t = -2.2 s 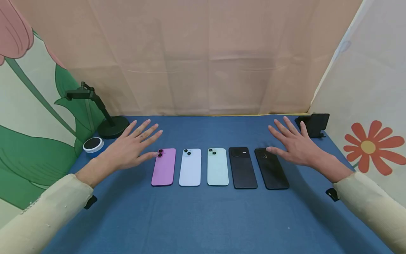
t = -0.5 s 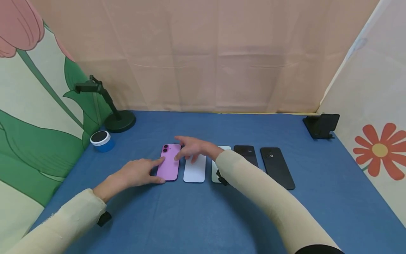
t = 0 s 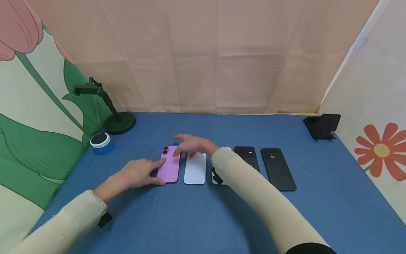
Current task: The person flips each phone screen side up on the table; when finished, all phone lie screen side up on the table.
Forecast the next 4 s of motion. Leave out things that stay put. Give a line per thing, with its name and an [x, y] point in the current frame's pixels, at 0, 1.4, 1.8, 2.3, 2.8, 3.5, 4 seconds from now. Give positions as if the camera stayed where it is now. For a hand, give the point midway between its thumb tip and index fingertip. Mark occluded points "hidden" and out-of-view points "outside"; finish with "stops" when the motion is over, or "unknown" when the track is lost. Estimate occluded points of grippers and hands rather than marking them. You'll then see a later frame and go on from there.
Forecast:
pink phone: [169, 164] [169, 164] [169, 164] [170, 163] [170, 162] [164, 156] [161, 151]
left hand: [163, 171] [162, 172] [164, 173] [173, 172] [172, 172] [156, 158] [149, 151]
right hand: [171, 146] [171, 150] [172, 150] [172, 150] [171, 149] [177, 135] [178, 137]

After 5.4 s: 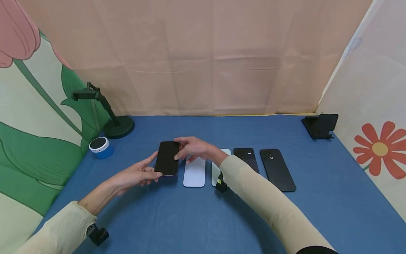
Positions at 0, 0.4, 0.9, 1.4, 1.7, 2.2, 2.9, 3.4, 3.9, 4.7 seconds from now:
pink phone: [167, 159] [165, 163] [164, 167] [163, 170] [163, 170] [165, 166] stops
left hand: [157, 161] [157, 165] [158, 169] [159, 172] [158, 176] [158, 177] [158, 176] [159, 176] [176, 167] [187, 176]
right hand: [171, 148] [172, 152] [172, 156] [172, 157] [172, 157] [172, 156] [172, 156] [173, 155] [190, 150] [196, 150]

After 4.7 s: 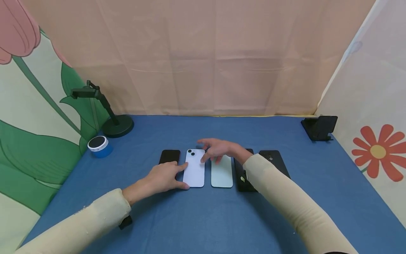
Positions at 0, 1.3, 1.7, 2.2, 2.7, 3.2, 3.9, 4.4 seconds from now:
left hand: [186, 176] [186, 177] [185, 176] [186, 175] [186, 175] [191, 171] [198, 173] [193, 171]

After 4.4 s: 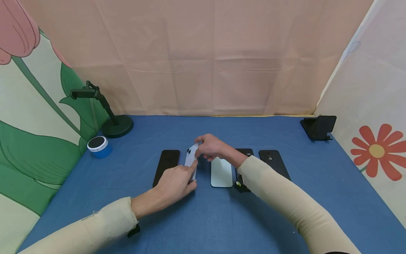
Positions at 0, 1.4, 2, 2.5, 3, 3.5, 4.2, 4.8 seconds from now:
pale lavender phone: [191, 161] [190, 154] [191, 159] [192, 161] [193, 163] [192, 165] [192, 167] [194, 168]
left hand: [193, 171] [178, 157] [181, 161] [182, 164] [183, 166] [184, 167] [184, 170] [185, 171]
right hand: [191, 148] [195, 142] [195, 148] [196, 151] [196, 154] stops

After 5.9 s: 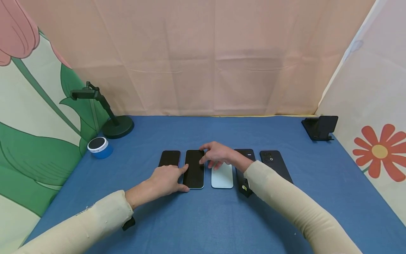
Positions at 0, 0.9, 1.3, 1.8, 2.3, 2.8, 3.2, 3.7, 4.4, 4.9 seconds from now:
left hand: [187, 178] [186, 178] [188, 176] [206, 171] [215, 179] stops
right hand: [196, 155] [196, 155] [196, 155] [218, 145] [225, 147] [223, 147] [222, 147] [219, 149] [218, 152] [221, 153]

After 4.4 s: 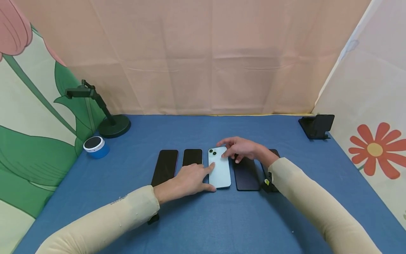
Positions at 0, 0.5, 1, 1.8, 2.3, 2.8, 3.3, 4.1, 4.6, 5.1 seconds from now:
pale mint phone: [219, 167] [220, 166] [220, 167] [220, 165] [219, 164] [219, 163] [216, 161] [208, 156] [211, 151] [212, 153]
left hand: [213, 177] [213, 176] [212, 177] [225, 177] [225, 175] [223, 173] [214, 167] [199, 156] [201, 155] [203, 156]
right hand: [216, 151] [219, 152] [219, 153] [218, 152] [219, 152] [218, 150] [218, 145] [217, 144] [217, 139] [215, 142]

